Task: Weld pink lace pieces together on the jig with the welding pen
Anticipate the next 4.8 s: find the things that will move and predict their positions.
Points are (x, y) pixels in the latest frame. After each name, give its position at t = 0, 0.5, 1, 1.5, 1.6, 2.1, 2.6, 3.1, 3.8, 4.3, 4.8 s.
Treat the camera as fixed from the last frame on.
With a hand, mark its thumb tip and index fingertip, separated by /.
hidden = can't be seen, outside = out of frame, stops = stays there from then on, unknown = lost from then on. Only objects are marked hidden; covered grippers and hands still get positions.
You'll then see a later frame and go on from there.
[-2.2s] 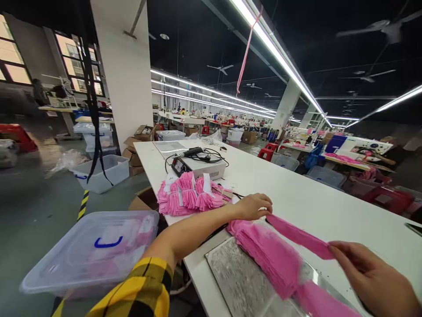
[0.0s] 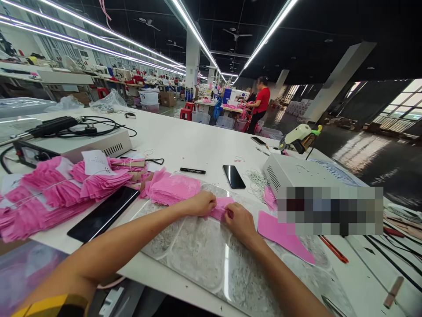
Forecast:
pink lace piece: (221, 210) (222, 215) (211, 246) (216, 242) stops
pink lace piece: hidden (216, 210) (216, 210) (216, 211) (230, 222) (254, 247) (265, 251) (266, 260) (269, 260) (278, 264) (278, 264)
left hand: (212, 204)/(211, 211) (216, 217)/(217, 215) (186, 246)/(199, 243) (198, 231)/(211, 226) (208, 232)/(220, 228) (247, 288)/(251, 273) (252, 286)/(256, 281) (253, 288)/(256, 283) (254, 290)/(260, 280) (259, 289)/(268, 280) (262, 237)/(264, 239)
right hand: (229, 212)/(225, 214) (234, 222)/(228, 222) (224, 231)/(217, 231) (231, 199)/(230, 206) (249, 210)/(247, 217) (261, 242)/(262, 238) (286, 273)/(276, 266) (303, 297)/(293, 293) (278, 279)/(279, 291) (283, 287)/(273, 272) (299, 256)/(293, 249)

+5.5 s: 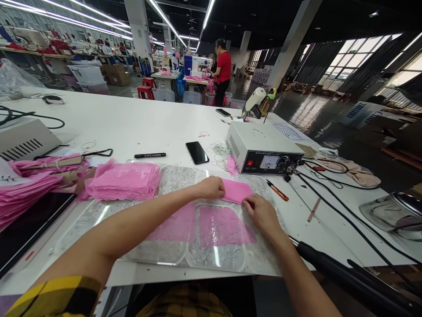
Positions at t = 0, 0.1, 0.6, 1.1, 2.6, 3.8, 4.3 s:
plain pink fabric piece: (237, 192) (237, 191) (235, 198) (221, 225) (225, 221) (175, 225) (177, 224)
left hand: (221, 194)/(222, 198) (221, 193)/(222, 198) (216, 202)/(218, 208) (204, 240)/(205, 245) (217, 229)/(218, 225) (149, 219)/(149, 224) (153, 218)/(157, 212)
right hand: (245, 201)/(242, 205) (245, 200)/(243, 205) (242, 213)/(241, 215) (232, 240)/(230, 245) (227, 214)/(222, 215) (191, 223)/(183, 226) (232, 206)/(229, 200)

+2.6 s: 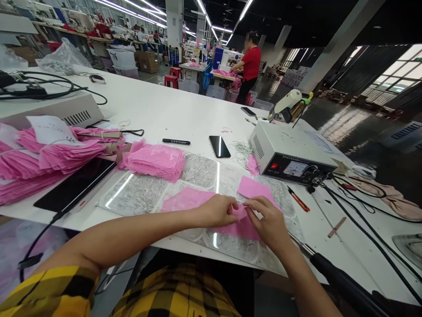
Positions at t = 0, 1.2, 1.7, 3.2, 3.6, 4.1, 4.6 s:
plain pink fabric piece: (241, 214) (193, 207) (194, 206) (189, 204) stops
plain pink fabric piece: (256, 190) (256, 190) (251, 191) (247, 190) (209, 162) (124, 147) (136, 152)
left hand: (234, 219)/(235, 215) (173, 196)/(173, 200) (178, 195)/(180, 192) (250, 182)/(245, 183) (201, 148)/(203, 151) (115, 139)/(123, 143) (119, 161)/(124, 165)
right hand: (247, 207)/(241, 207) (211, 207)/(202, 209) (250, 202)/(247, 196) (263, 199)/(259, 198) (221, 160)/(224, 163) (137, 134)/(141, 137) (140, 143)/(142, 144)

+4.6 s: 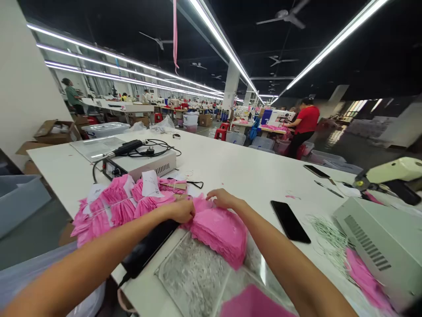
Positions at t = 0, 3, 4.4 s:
left hand: (187, 213)/(190, 219) (252, 316)/(260, 309) outside

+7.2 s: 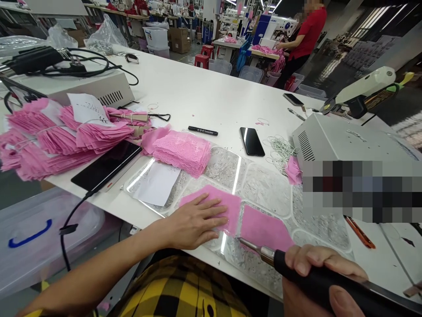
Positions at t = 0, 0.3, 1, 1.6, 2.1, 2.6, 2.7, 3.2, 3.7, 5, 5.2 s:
black-handled welding pen: (326, 287) (325, 284) (325, 284) (321, 283) (317, 280) (266, 246) (251, 238) (220, 217) (219, 216) (275, 215) (267, 205)
left hand: (218, 238)/(228, 221) (218, 239)/(228, 224) (218, 242)/(229, 231) (219, 244)/(230, 233) (220, 245)/(230, 233) (164, 207)/(187, 204) (165, 208)/(188, 205) (175, 205)/(191, 205) (177, 203)/(194, 204) (193, 206)/(205, 203) (193, 206)/(206, 202)
right hand: (337, 283)/(331, 270) (332, 281)/(327, 266) (326, 281)/(323, 265) (324, 281)/(319, 265) (314, 274)/(313, 266) (271, 240)/(272, 228) (257, 233)/(258, 221) (216, 212)/(219, 203) (211, 213)/(218, 202) (261, 205)/(268, 193) (251, 192)/(258, 182)

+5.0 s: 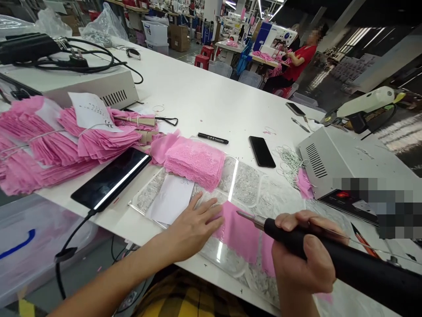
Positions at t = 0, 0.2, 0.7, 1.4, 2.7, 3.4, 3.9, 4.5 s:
black-handled welding pen: (326, 252) (318, 241) (307, 232) (394, 273) (383, 284) (376, 294) (351, 254) (341, 243)
left hand: (211, 224)/(223, 221) (210, 224)/(224, 219) (212, 225)/(225, 219) (225, 245)/(238, 237) (215, 246)/(227, 236) (208, 251)/(219, 239) (207, 254)/(217, 240) (206, 253)/(216, 239)
right hand: (305, 236)/(313, 224) (292, 221)/(301, 211) (278, 210)/(285, 202) (350, 241)/(355, 233) (346, 257)/(348, 249) (354, 278)/(354, 269) (324, 235)/(329, 228) (311, 225)/(315, 220)

